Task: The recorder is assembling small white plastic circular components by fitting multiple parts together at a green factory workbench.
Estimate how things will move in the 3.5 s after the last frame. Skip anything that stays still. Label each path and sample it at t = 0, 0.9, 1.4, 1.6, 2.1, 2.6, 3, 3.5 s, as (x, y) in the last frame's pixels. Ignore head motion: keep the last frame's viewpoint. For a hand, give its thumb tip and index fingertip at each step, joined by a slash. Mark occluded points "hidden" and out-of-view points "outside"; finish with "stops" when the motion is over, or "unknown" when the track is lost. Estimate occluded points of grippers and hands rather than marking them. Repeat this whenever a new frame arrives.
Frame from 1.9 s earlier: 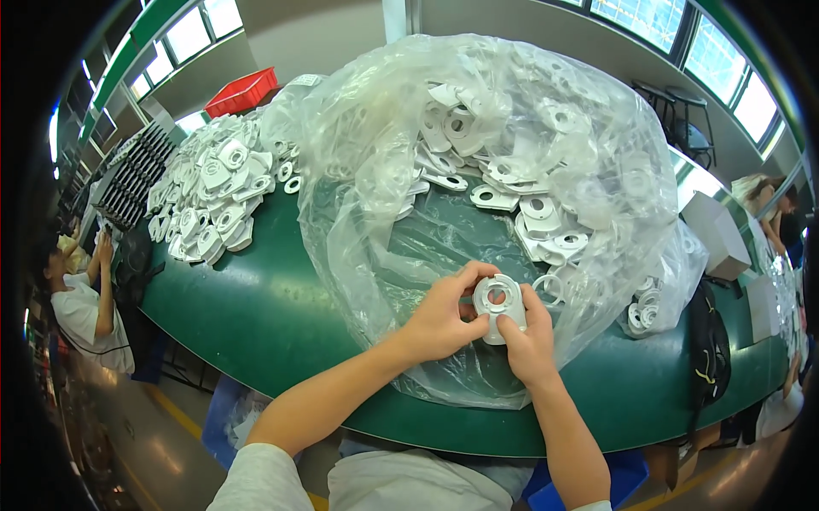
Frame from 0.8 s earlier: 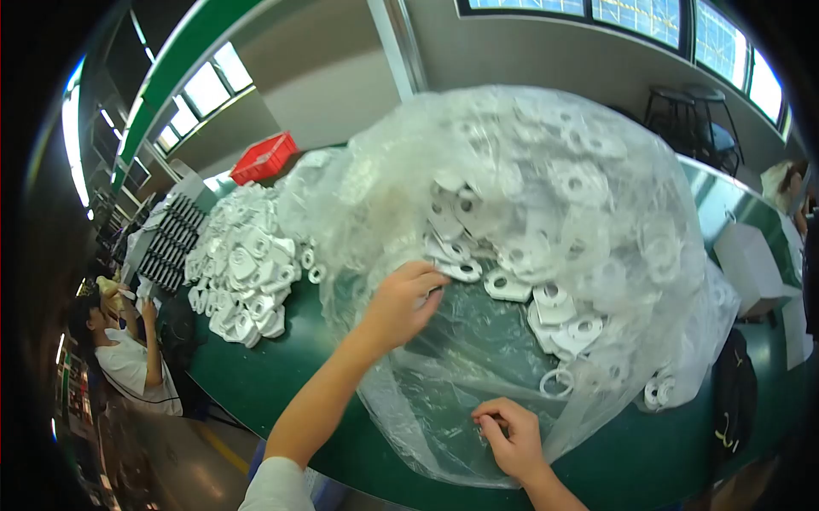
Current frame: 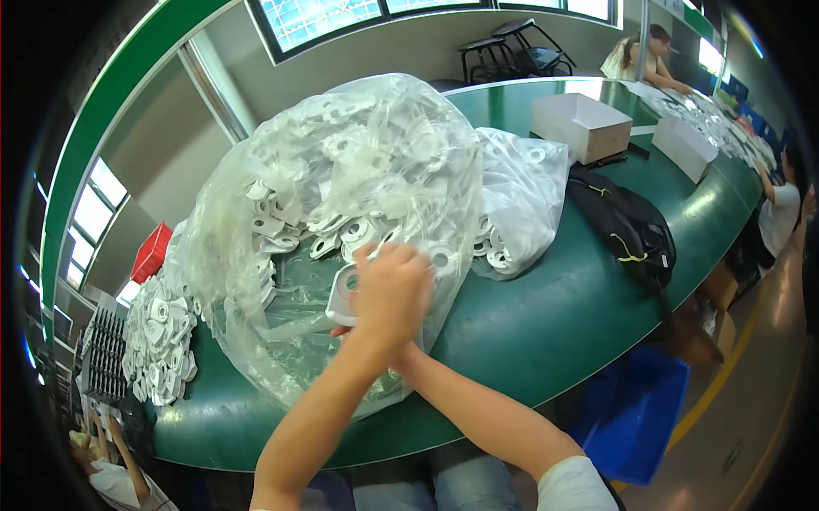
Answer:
white plastic housing with round hole: (344, 296) (335, 315) (332, 323) (337, 322) (338, 342) (333, 342) (337, 342) (336, 378)
small white plastic disc: hidden (323, 284) (334, 307) (339, 306) hidden hidden hidden hidden
left hand: (412, 276)/(410, 258) (312, 287)/(316, 278) (324, 332)/(329, 316) (327, 333)/(334, 317) (318, 276)/(316, 265) (319, 294)/(313, 282) (210, 338)/(202, 329) (281, 307)/(283, 297)
right hand: (340, 306)/(334, 303) (341, 323)/(334, 302) (345, 325)/(338, 304) (348, 315)/(341, 304) (343, 337)/(338, 333) (341, 334)/(339, 330) (344, 334)/(340, 332) (343, 374)/(339, 371)

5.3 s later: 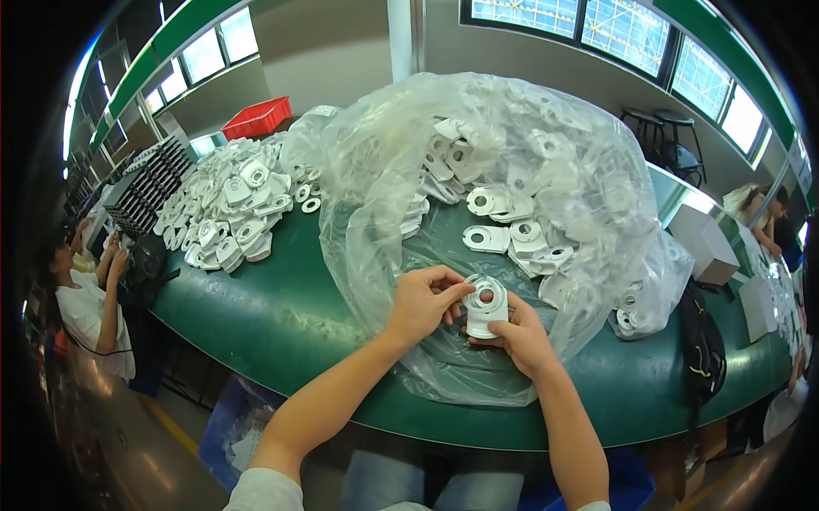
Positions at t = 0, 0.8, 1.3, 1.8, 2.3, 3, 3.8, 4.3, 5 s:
white plastic housing with round hole: (486, 310) (488, 312) (486, 313) (489, 315) (484, 324) (491, 316) (491, 312) (489, 310) (237, 197)
thin white plastic ring: (484, 287) (488, 292) (485, 293) (489, 299) (483, 307) (491, 308) (490, 297) (488, 299) hidden
left hand: (469, 286)/(468, 287) (475, 291)/(469, 288) (471, 290)/(476, 294) (477, 294)/(482, 289) (478, 301)/(476, 303) (482, 312)/(483, 301) (478, 302)/(486, 279) (483, 319)/(488, 292) (230, 213)/(222, 205)
right hand: (490, 326)/(481, 293) (490, 312)/(481, 296) (488, 313)/(481, 299) (502, 293)/(481, 304) (495, 301)/(479, 317) (494, 315)/(485, 312) (501, 310)/(482, 294) (496, 318)/(487, 294) (487, 311)/(478, 308)

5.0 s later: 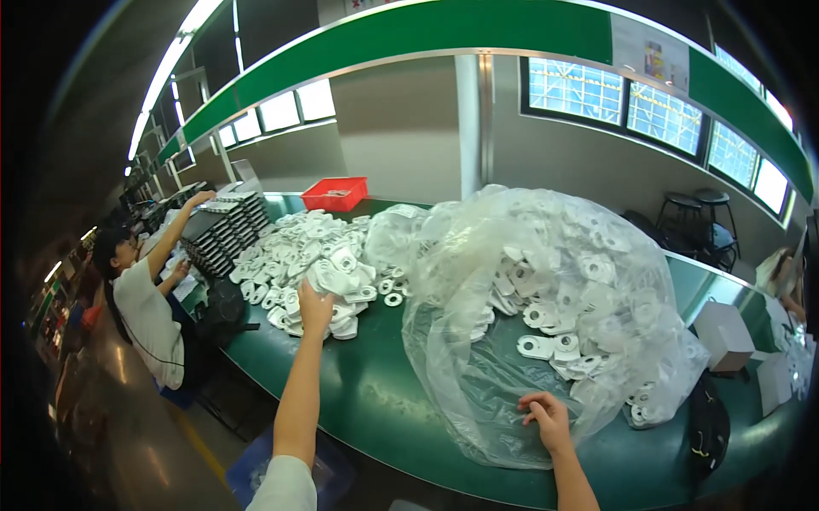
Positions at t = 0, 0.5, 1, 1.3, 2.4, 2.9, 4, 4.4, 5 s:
white plastic housing with round hole: (536, 346) (537, 346) (535, 385) (525, 388) (548, 402) (547, 402) (541, 402) stops
bunch of thin white plastic rings: hidden hidden hidden hidden hidden hidden (431, 255) (430, 297) (409, 339)
left hand: (317, 292)/(310, 283) (519, 356)/(521, 344) (574, 404)/(584, 393) (630, 392)/(633, 381) (510, 414)/(529, 400) (451, 326)/(451, 312) (456, 289)/(454, 261) (436, 323)/(430, 298) (393, 361)/(393, 346)
right hand: (527, 402)/(520, 399) (530, 395)/(525, 393) (546, 383)/(543, 374) (517, 383)/(521, 370) (540, 397)/(549, 393) (548, 399)/(557, 392) (542, 402)/(551, 394) (541, 398)/(550, 390) (540, 391)/(549, 384)

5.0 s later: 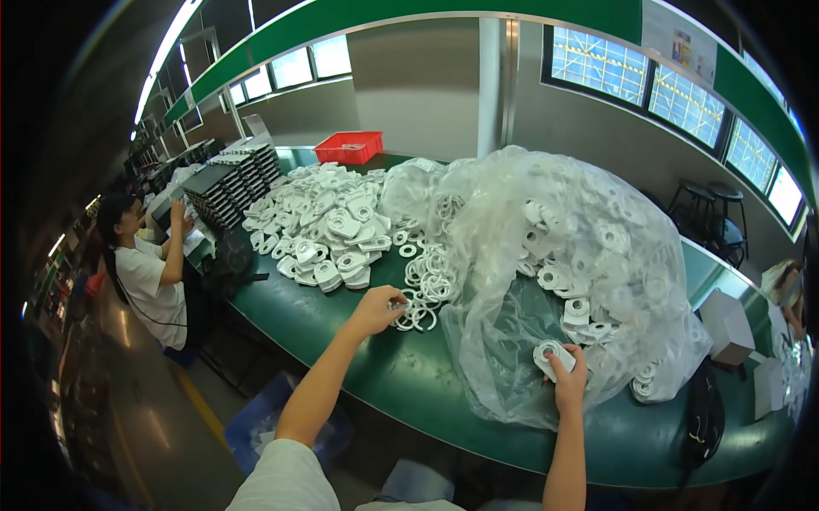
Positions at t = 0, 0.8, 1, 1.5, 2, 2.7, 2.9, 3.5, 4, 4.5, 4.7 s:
white plastic housing with round hole: (554, 359) (557, 355) (554, 355) (544, 341) (544, 338) (544, 341) (543, 343) (539, 346) (538, 355) (533, 354) (541, 350)
thin white plastic ring: hidden hidden (421, 286) (503, 297) (541, 324) (543, 329) (542, 331) (539, 333) (544, 337) (537, 340) (545, 343)
left hand: (407, 315)/(407, 299) (434, 319)/(436, 315) (429, 299)/(432, 286) (500, 290)/(499, 285) (530, 325)/(532, 327) (532, 330)/(531, 331) (532, 329)/(531, 324) (529, 328)/(531, 328) (538, 334)/(543, 330) (532, 334)/(535, 333) (535, 340)/(540, 335)
right hand: (552, 356)/(560, 349) (555, 351)/(561, 340) (562, 352)/(556, 340) (547, 348)/(548, 329) (542, 350)/(545, 327) (541, 343)/(545, 329) (541, 344)/(544, 329) (538, 346)/(541, 330) (550, 338)/(540, 339) (542, 342)/(534, 339) (545, 345)/(541, 341)

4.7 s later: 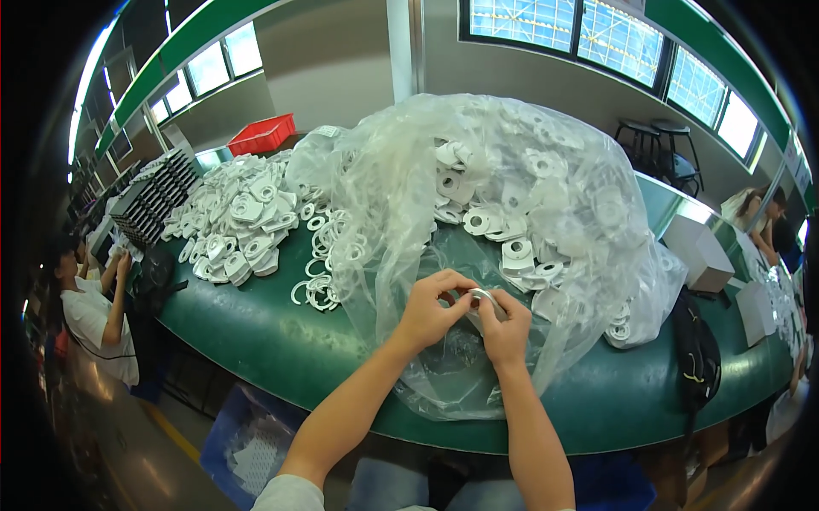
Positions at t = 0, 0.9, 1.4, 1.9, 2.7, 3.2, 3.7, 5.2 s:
white plastic housing with round hole: (480, 305) (479, 305) (487, 302) (231, 265) hidden hidden hidden hidden
white plastic housing with round hole: (482, 221) (482, 221) (482, 221) (482, 221) (490, 223) (470, 276) (461, 283) (480, 302)
left hand: (468, 294)/(474, 288) (474, 305)/(479, 277) (478, 307)/(481, 274) (226, 263)/(220, 257) (474, 243)/(482, 226) (468, 251)/(477, 247) (602, 312)/(600, 306) (470, 284)/(467, 270)
right hand: (484, 299)/(478, 295) (488, 297)/(478, 288) (489, 305)/(485, 283) (487, 294)/(475, 288) (460, 315)/(453, 306) (466, 280)/(480, 262) (451, 284)/(445, 283) (481, 297)/(475, 292)

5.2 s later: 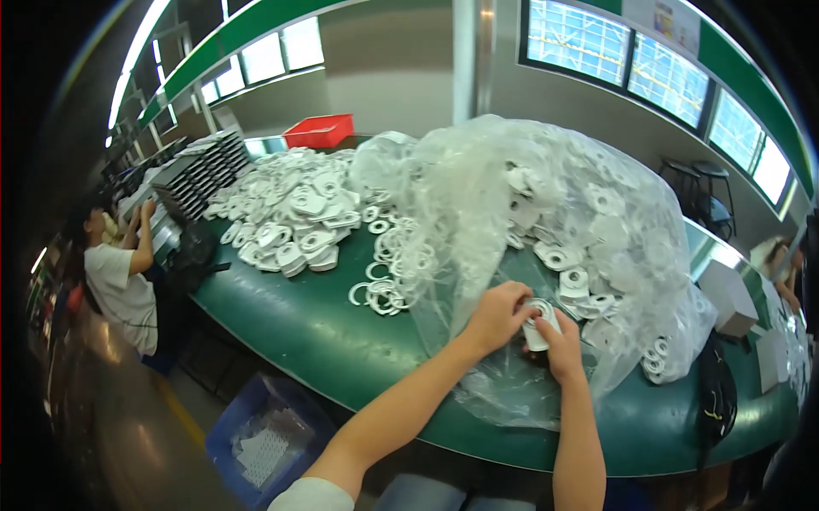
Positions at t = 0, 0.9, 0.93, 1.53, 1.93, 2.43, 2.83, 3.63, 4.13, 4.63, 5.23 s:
white plastic housing with round hole: (540, 324) (536, 314) (535, 312) (541, 318) (541, 316) (538, 316) (541, 315) (534, 324) (534, 326) (538, 328) (525, 340)
thin white plastic ring: hidden (366, 240) (386, 247) (537, 305) (539, 304) (535, 305) (537, 304) (534, 308) (534, 312) (538, 315) (524, 328)
left hand: (531, 306)/(529, 293) (367, 254)/(360, 243) (389, 255)/(382, 243) (523, 322)/(539, 313) (520, 324)/(540, 315) (516, 325)/(535, 314) (524, 336)/(543, 322) (520, 307)/(523, 301) (518, 308)/(523, 306) (523, 317)/(529, 306) (523, 314)/(527, 311)
right hand: (539, 319)/(533, 314) (539, 321)/(539, 300) (537, 322)/(536, 299) (536, 327)/(534, 304) (538, 330)/(535, 303) (538, 330)/(533, 304) (538, 329)/(535, 304) (546, 313)/(534, 307) (547, 313)/(531, 312) (549, 311)/(532, 318) (534, 318)/(521, 333)

